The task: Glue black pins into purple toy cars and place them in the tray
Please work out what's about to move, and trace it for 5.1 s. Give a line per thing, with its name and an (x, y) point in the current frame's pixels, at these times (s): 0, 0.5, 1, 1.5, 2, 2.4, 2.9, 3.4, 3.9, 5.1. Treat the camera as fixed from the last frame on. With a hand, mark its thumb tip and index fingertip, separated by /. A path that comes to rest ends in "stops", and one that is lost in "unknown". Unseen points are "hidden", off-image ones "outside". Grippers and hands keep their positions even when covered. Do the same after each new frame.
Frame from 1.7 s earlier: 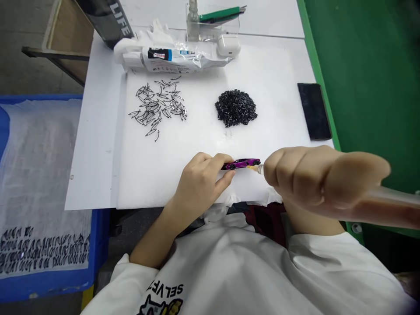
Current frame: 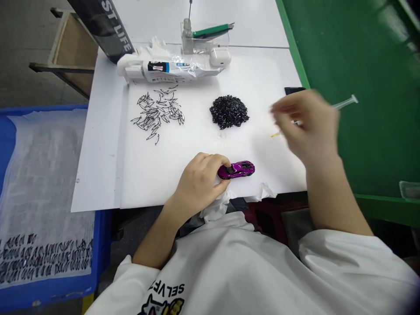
purple toy car: (236, 170) (236, 171) (234, 170) (233, 168) (232, 166) (227, 165) (227, 164) (226, 164) (232, 172) (237, 196)
small black pin: hidden hidden (245, 128) (247, 138) (242, 147) (238, 155) (232, 168) (230, 167) hidden hidden
white tissue: (217, 207) (217, 207) (217, 207) (217, 207) (217, 207) (217, 207) (217, 207) (217, 207) hidden (219, 221)
left hand: (223, 178)/(228, 168) (225, 174)/(226, 166) (225, 173)/(226, 166) (226, 173)/(226, 166) (226, 171)/(226, 166) (227, 170)/(226, 165) (227, 169)/(226, 165) (227, 169)/(226, 166) (226, 188)/(227, 174) (211, 223)/(216, 228)
right hand: (255, 125)/(247, 128) (247, 122)/(246, 124) (248, 124)/(246, 127) (249, 133)/(247, 137) (249, 134)/(244, 136) (241, 158)/(241, 162) (236, 168)/(232, 168) (237, 167)/(231, 170) (245, 176)/(235, 162) (203, 196)/(207, 204)

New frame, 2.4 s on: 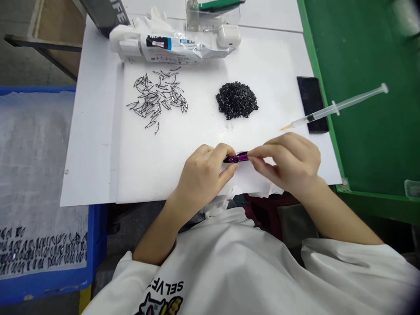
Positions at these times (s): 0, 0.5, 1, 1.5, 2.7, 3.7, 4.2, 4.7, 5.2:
purple toy car: (240, 157) (240, 156) (239, 156) (248, 165) (255, 193) (255, 193) (262, 167) (267, 156) (271, 154)
thin black window frame piece: hidden hidden hidden hidden hidden (315, 191) (253, 157) (249, 157) (249, 158)
small black pin: (245, 148) (239, 161) (237, 160) hidden hidden hidden hidden hidden hidden
white tissue: (218, 205) (218, 205) (218, 205) hidden (222, 218) (225, 207) (222, 204) stops
left hand: (233, 163)/(233, 159) (234, 163)/(233, 158) (234, 163)/(233, 159) (233, 183)/(236, 168) (214, 219)/(218, 224) (219, 224)/(221, 217) (234, 172)/(235, 157) (242, 157)/(242, 154) (237, 157)/(238, 156)
right hand: (251, 150)/(249, 155) (243, 162)/(240, 162) (245, 161)/(238, 164) (253, 171)/(243, 156) (214, 193)/(217, 202) (325, 184)/(334, 191) (262, 151)/(260, 152) (259, 151)/(255, 151) (263, 149)/(258, 145)

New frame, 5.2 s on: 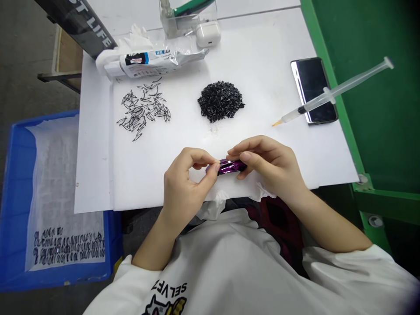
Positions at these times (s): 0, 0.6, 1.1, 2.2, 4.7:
left hand: (215, 164)/(213, 164) (212, 169)/(216, 171) (216, 177)/(221, 166) (213, 180)/(221, 162) (205, 177)/(214, 169)
right hand: (239, 154)/(235, 150) (245, 152)/(238, 148) (246, 156)/(238, 159) (244, 163)/(229, 154) unknown

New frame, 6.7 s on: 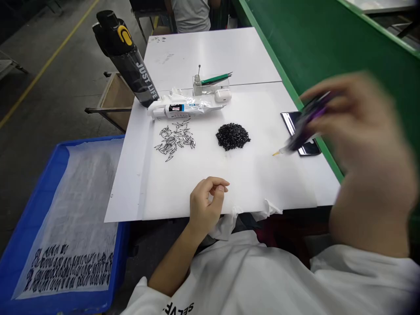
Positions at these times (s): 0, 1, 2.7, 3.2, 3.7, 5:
clear glue syringe: (299, 143) (328, 138) hidden (322, 148) (311, 187) hidden
left hand: (219, 186)/(227, 186) (231, 189)/(229, 179) (233, 184)/(228, 181) stops

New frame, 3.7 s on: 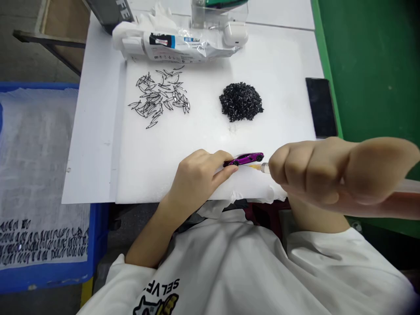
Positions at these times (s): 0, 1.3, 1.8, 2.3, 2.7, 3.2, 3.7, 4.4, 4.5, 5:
clear glue syringe: (361, 181) hidden (351, 117) stops
small black pin: hidden hidden hidden (259, 112) (267, 116) (261, 127) (243, 163) (238, 163) stops

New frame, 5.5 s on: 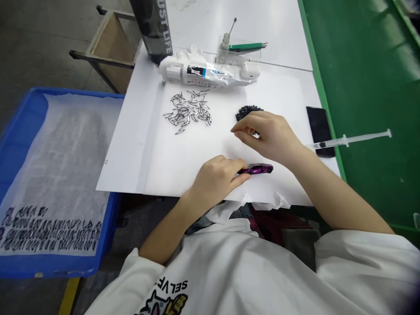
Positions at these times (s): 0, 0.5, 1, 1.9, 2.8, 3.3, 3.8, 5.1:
purple toy car: (255, 169) (252, 175) (252, 175) (252, 175) (252, 175) (256, 174) (254, 180) (271, 182)
thin black window frame piece: hidden hidden hidden hidden (288, 200) (278, 186) (271, 178) (288, 203)
white tissue: (223, 211) (227, 208) (229, 205) (235, 222) (229, 207) (229, 207) (229, 207) hidden
left hand: (248, 175)/(244, 170) (244, 218)/(244, 218) (231, 214)/(228, 201) (253, 227)/(245, 224) (241, 196)/(243, 190) (245, 179)/(254, 167) (242, 183)/(250, 172) (286, 203)/(284, 207)
right hand: (238, 132)/(232, 135) (194, 128)/(190, 130) (177, 130)/(178, 141) (252, 225)/(251, 226) (294, 201)/(299, 204) (285, 186)/(289, 187) (275, 179)/(279, 178) (285, 203)/(293, 208)

